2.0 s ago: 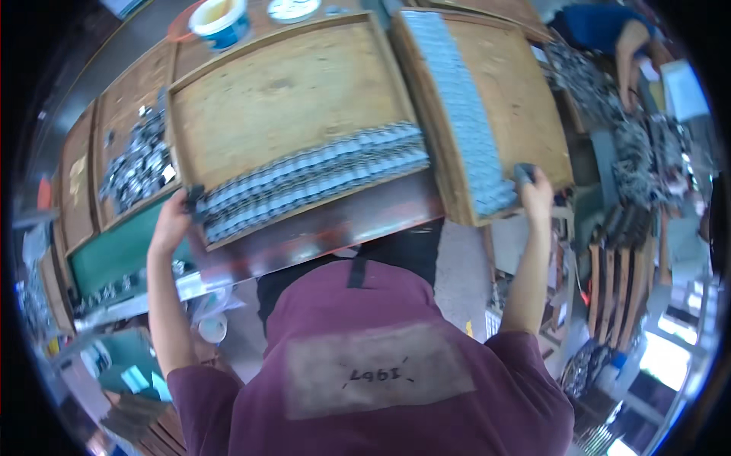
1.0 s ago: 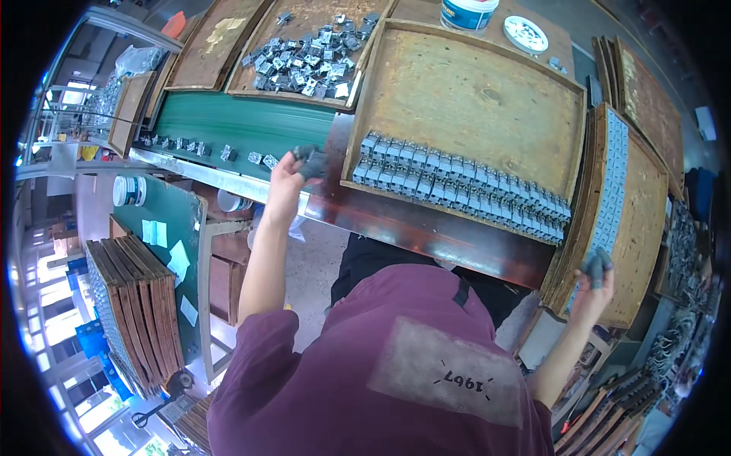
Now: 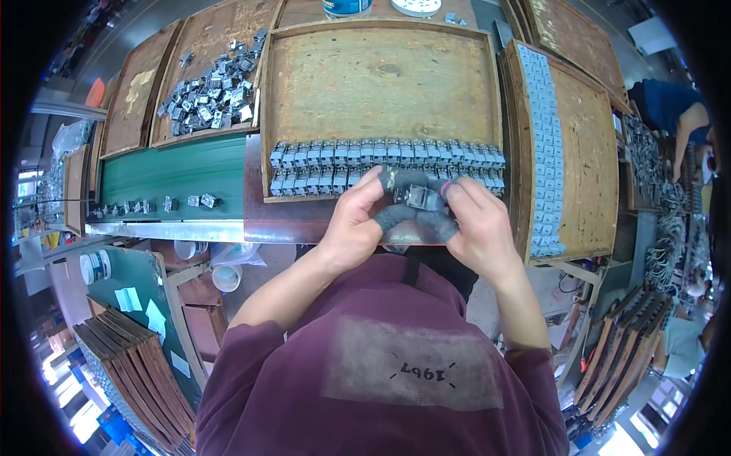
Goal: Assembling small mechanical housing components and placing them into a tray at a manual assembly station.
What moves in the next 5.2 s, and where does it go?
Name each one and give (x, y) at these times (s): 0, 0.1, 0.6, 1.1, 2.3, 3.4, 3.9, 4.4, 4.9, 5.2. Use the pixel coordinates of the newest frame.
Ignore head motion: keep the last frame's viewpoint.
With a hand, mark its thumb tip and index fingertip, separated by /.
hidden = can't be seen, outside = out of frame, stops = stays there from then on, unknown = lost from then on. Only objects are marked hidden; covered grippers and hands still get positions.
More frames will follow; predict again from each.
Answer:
small metal housing: (416, 196) (413, 188) (370, 205) (252, 154) (274, 147) stops
small metal housing: (209, 201) (209, 201) (209, 201) (209, 201) (209, 201) (415, 153) (462, 191) (470, 190) (481, 205) (490, 141)
flat gray cover plate: hidden hidden hidden hidden hidden (561, 240) (480, 208) (472, 196) hidden hidden
left hand: (406, 210)/(420, 177) (401, 206)/(411, 163) (385, 227)/(375, 176) (253, 168)/(251, 136) (223, 182)/(210, 170) (396, 169)/(393, 131) (441, 205)/(451, 171) (445, 216)/(466, 168) (467, 232)/(483, 185) (485, 161)/(499, 128)
right hand: (438, 213)/(444, 195) (430, 204)/(434, 185) (363, 229)/(381, 202) (290, 173)/(300, 138) (471, 172)/(474, 159) (573, 234)/(572, 222) (470, 219)/(480, 192) (473, 204)/(484, 191) (460, 222)/(473, 197) (525, 165)/(525, 162)

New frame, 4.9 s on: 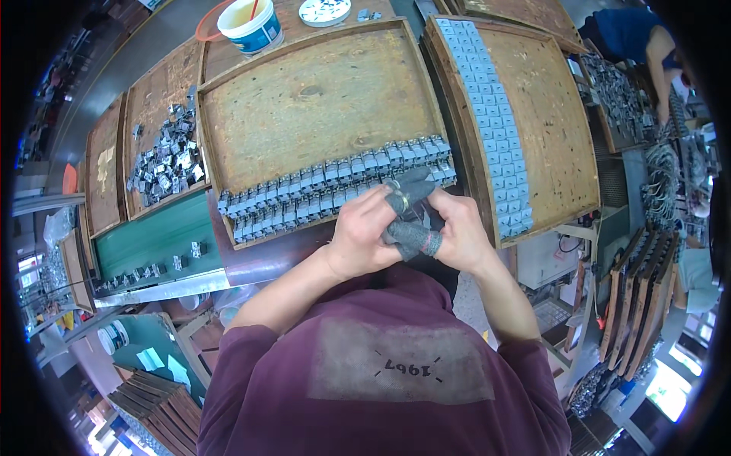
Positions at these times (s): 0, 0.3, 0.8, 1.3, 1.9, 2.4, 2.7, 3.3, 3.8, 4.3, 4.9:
small metal housing: (413, 212) (416, 138) (430, 127) (433, 125) (433, 125) (433, 125) (433, 125) (433, 125) (430, 126) (442, 124) (432, 121)
small metal housing: (196, 249) (196, 249) (196, 249) (196, 249) (207, 207) (349, 170) (376, 161) (417, 176) (408, 118) (427, 122) hidden
flat gray cover plate: hidden hidden (481, 41) (499, 32) (437, 127) (390, 170) (396, 161) hidden hidden hidden hidden
left hand: (416, 237)/(417, 187) (424, 155)/(428, 117) (425, 136)/(421, 121) (252, 176)/(239, 166) (207, 216)/(198, 195) (353, 194)/(346, 151) (381, 185)/(372, 137) (418, 204)/(421, 154) (400, 130)/(403, 114) (418, 136)/(417, 121) (395, 150)/(402, 118)
right hand: (400, 232)/(414, 200) (466, 148)/(469, 143) (483, 40)/(482, 43) (490, 24)/(493, 20) (435, 115)/(432, 103) (395, 179)/(403, 149) (413, 170)/(407, 151) (405, 201)/(423, 183) (444, 125)/(441, 113) (451, 123)/(452, 118) (474, 32)/(482, 31)

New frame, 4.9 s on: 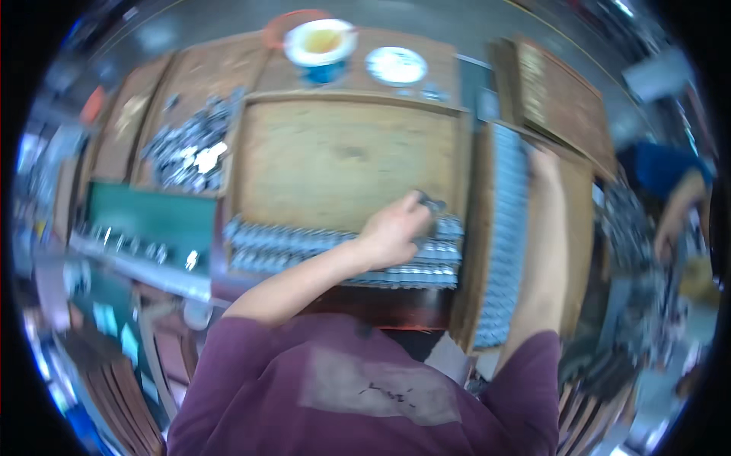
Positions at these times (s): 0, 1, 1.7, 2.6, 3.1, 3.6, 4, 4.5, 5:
small metal housing: (192, 260) (251, 239) (384, 281) (424, 268) (423, 218) (433, 221) stops
flat gray cover plate: hidden (434, 251) (404, 280) hidden hidden hidden hidden hidden hidden
flat gray cover plate: hidden hidden hidden hidden (518, 150) (534, 176) (473, 210) (484, 242) (409, 255)
left hand: (410, 239)/(427, 212) (248, 240)/(246, 209) (381, 295)/(394, 266) (418, 283)/(437, 248) (416, 231)/(424, 212) (224, 173)/(221, 156) (211, 168)/(220, 156) (204, 171)/(217, 152) (269, 205)/(269, 177)
right hand: (521, 138)/(528, 137) (434, 242)/(435, 225) (410, 290)/(417, 274) (415, 284)/(429, 268) (513, 146)/(514, 147) (543, 171)/(541, 156) (478, 200)/(475, 187) (488, 236)/(488, 219) (402, 266)/(414, 245)

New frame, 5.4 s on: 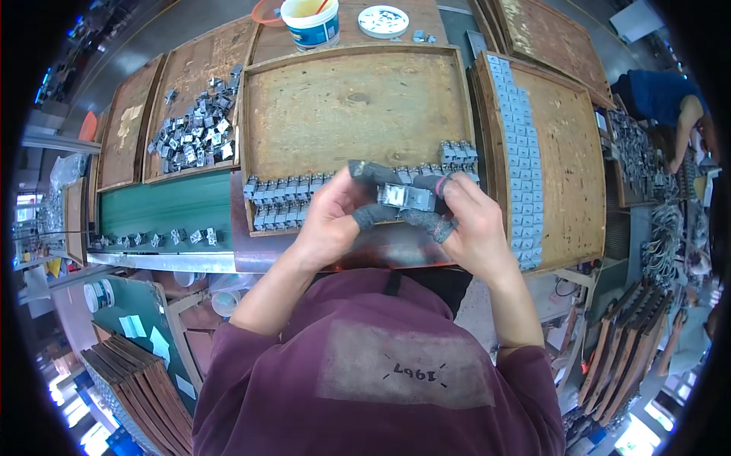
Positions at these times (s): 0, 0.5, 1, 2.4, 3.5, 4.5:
small metal housing: (394, 195) (415, 184) (419, 174) (437, 151) stops
small metal housing: (211, 236) (211, 236) (211, 236) (211, 236) (366, 196) (432, 197)
flat gray cover plate: (420, 199) (430, 185) hidden hidden hidden hidden
flat gray cover plate: hidden hidden hidden (547, 100) (405, 200) hidden
left hand: (388, 210)/(389, 173) (403, 195)/(415, 164) (424, 191)/(422, 139) (354, 168)/(354, 145) (357, 215)/(359, 173) (429, 223)/(433, 169)
right hand: (423, 213)/(435, 190) (444, 198)/(444, 181) (443, 194)/(446, 171) (557, 92)/(551, 85) (402, 214)/(415, 188) (417, 217)/(429, 189)

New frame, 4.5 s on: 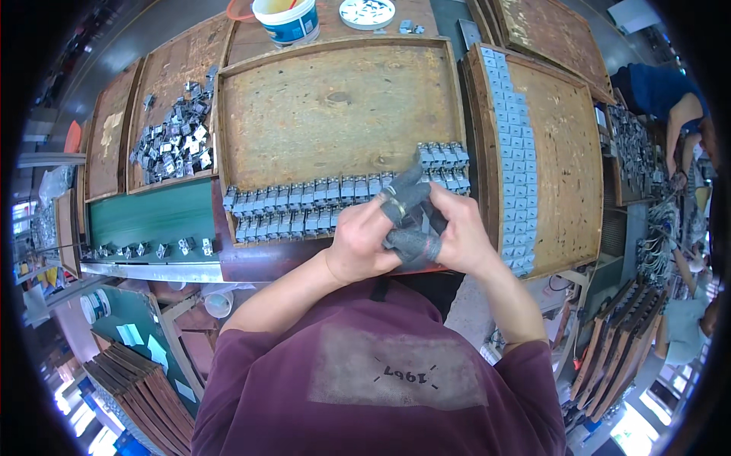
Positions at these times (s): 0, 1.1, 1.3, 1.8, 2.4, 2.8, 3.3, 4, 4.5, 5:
small metal housing: (416, 214) (418, 149) (418, 148) (420, 145) (412, 154) stops
small metal housing: (208, 245) (208, 245) (208, 245) (208, 245) (208, 245) (186, 227) (176, 170) (346, 227) (383, 213) (366, 159)
flat gray cover plate: hidden (547, 93) (532, 98) (487, 116) (472, 165) (450, 184) (447, 208) (380, 221) hidden hidden
left hand: (414, 239)/(417, 185) (408, 159)/(411, 143) (413, 157)/(415, 138) (413, 154)/(413, 137) (215, 245)/(197, 231) (205, 221)/(199, 211) (191, 158)/(190, 147) (352, 242)/(354, 198) (400, 239)/(394, 180) (364, 175)/(371, 138)
right hand: (400, 236)/(413, 203) (543, 84)/(542, 83) (542, 90)/(541, 80) (496, 111)/(489, 90) (475, 157)/(472, 138) (449, 177)/(450, 159) (445, 201)/(448, 184) (386, 233)/(393, 210) (390, 232)/(408, 208) (520, 125)/(517, 125)

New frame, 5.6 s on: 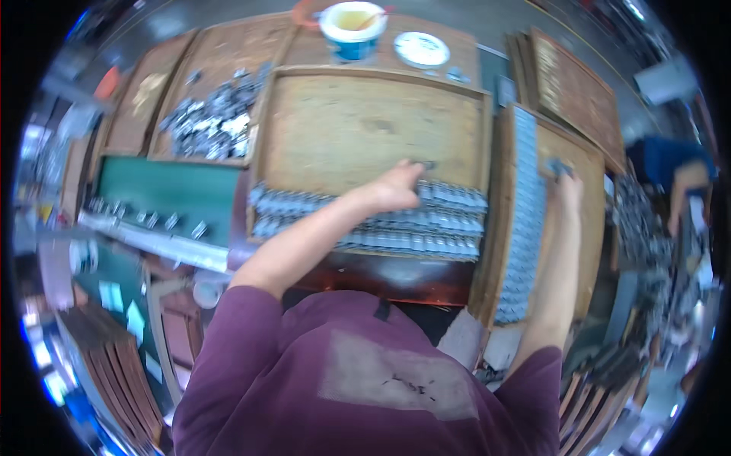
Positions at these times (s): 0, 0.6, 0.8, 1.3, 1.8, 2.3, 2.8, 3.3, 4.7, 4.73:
small metal housing: (200, 230) (213, 228) (242, 201) (381, 256) (402, 244) (414, 207) (422, 187) (415, 191) stops
small metal housing: hidden hidden hidden hidden hidden hidden hidden (227, 132) (356, 228) (357, 229)
flat gray cover plate: (556, 168) (487, 204) (429, 217) (404, 257) hidden hidden hidden hidden hidden hidden
flat gray cover plate: hidden hidden hidden hidden hidden hidden (553, 187) (537, 192) (459, 239) (458, 240)
left hand: (411, 194)/(420, 177) (207, 224)/(207, 219) (242, 208)/(243, 190) (374, 267)/(383, 231) (408, 270)/(414, 213) (406, 218)/(420, 187) (417, 201)/(422, 180) (220, 144)/(224, 130) (347, 227)/(362, 189) (350, 232)/(362, 191)
right hand: (557, 163)/(558, 168) (491, 201)/(494, 183) (429, 225)/(434, 199) (406, 265)/(418, 247) (407, 256)/(430, 238) (479, 213)/(481, 210) (549, 177)/(544, 177) (551, 188)/(548, 177) (462, 237)/(461, 225) (458, 240)/(459, 226)

